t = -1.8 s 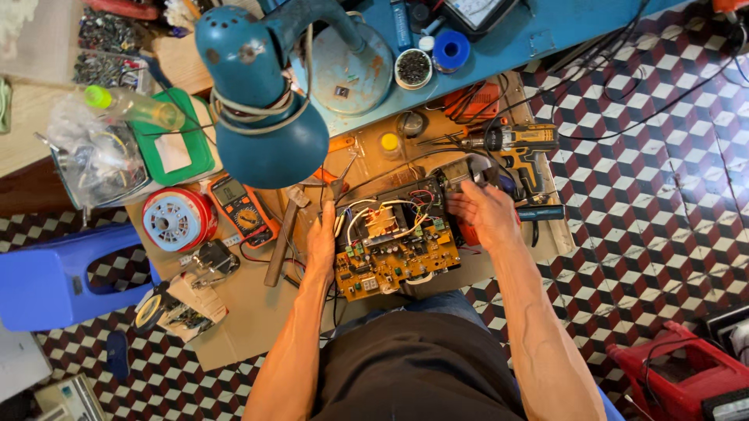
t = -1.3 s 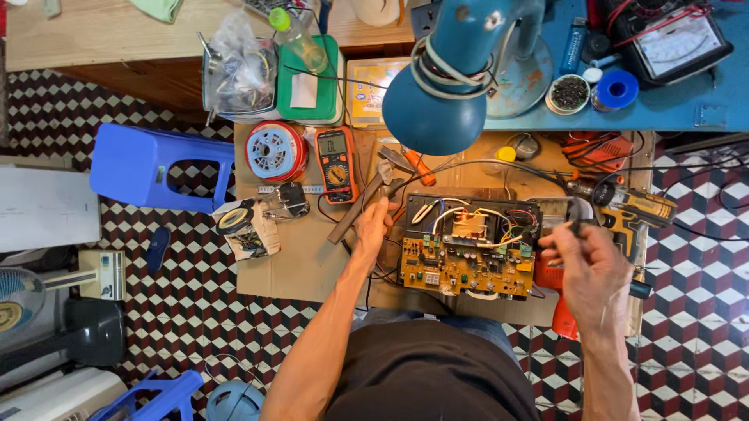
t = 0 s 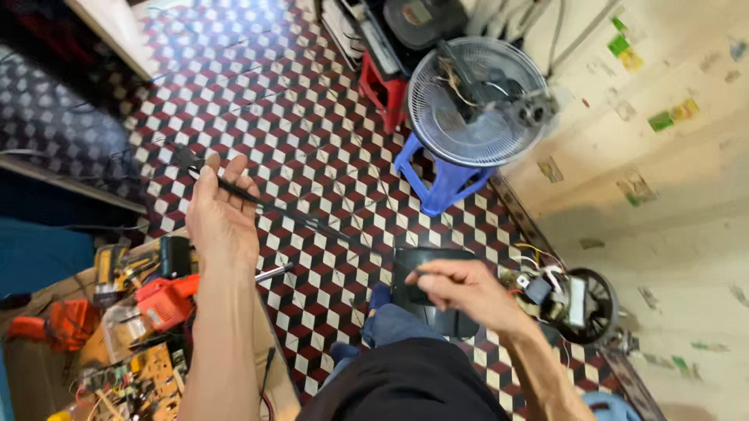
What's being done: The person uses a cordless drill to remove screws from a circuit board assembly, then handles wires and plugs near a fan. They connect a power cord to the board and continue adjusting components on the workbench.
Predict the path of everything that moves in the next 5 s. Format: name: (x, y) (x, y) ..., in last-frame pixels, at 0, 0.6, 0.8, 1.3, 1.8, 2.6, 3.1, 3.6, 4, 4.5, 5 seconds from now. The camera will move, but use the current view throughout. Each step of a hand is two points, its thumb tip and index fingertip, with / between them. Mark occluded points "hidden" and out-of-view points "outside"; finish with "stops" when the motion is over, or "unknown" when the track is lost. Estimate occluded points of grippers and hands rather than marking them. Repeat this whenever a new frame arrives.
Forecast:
thick black cable: (310, 223) (358, 248) (355, 214) (326, 201) (307, 196) (463, 167) outside hidden outside outside outside
left hand: (200, 164)/(216, 150) (298, 198)/(312, 192) (275, 206)/(289, 203) (233, 160)/(246, 155) (258, 139)/(267, 140) (388, 169)/(396, 181) outside outside unknown
right hand: (428, 278)/(412, 280) (497, 364)/(478, 339) (461, 320)/(459, 287) (495, 299)/(491, 284) (403, 286)/(403, 264) (544, 126)/(546, 116) outside unknown

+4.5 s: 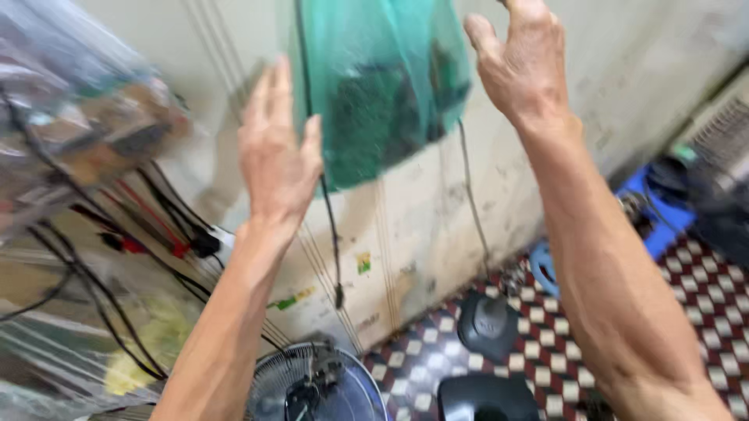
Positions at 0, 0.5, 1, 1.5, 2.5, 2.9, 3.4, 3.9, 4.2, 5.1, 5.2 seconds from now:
left hand: (319, 117)/(277, 46) outside outside outside unknown
right hand: (462, 2)/outside outside outside outside unknown

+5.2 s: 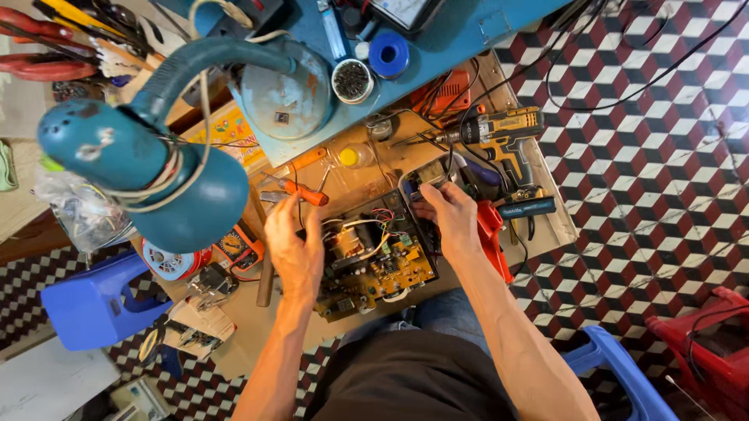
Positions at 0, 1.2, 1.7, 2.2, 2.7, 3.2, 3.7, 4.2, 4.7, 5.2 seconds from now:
circuit board assembly on black base: (370, 257) (365, 260) (366, 257) (363, 256) (365, 256) (365, 255) (365, 256) (366, 256) (364, 255) (319, 292)
thin black cord with barrel plug: (421, 191) (424, 197) (424, 199) (420, 201) (420, 198) (424, 192) (424, 193) (425, 193) (417, 192) (269, 242)
left hand: (315, 212)/(294, 194) (295, 230)/(299, 238) (299, 225)/(313, 235) (300, 225)/(316, 227) (302, 224)/(310, 229) (302, 225)/(309, 227) (301, 224)/(308, 228) (300, 224)/(309, 229) (291, 228)/(302, 226) (267, 265)/(263, 244)
right hand: (425, 185)/(424, 188) (422, 201)/(418, 197) (420, 200)/(416, 195) (417, 206)/(413, 207) (416, 204)/(411, 207) (421, 200)/(416, 202) (418, 199)/(415, 200) (418, 201)/(416, 201) (427, 179)/(424, 188) (278, 227)/(268, 244)

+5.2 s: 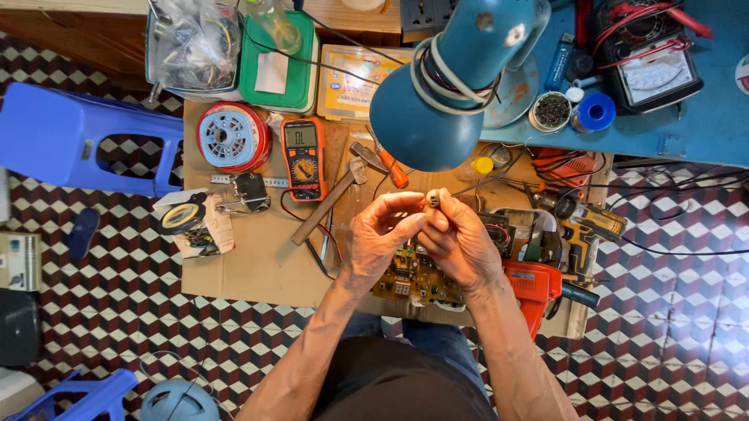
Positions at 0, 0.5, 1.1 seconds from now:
thin black cord with barrel plug: (433, 200) (447, 200) (446, 219)
left hand: (419, 219)/(420, 198) (436, 213)/(435, 202) (419, 215)/(436, 218)
right hand: (449, 192)/(435, 202) (460, 194)/(446, 205) (471, 212)/(457, 215)

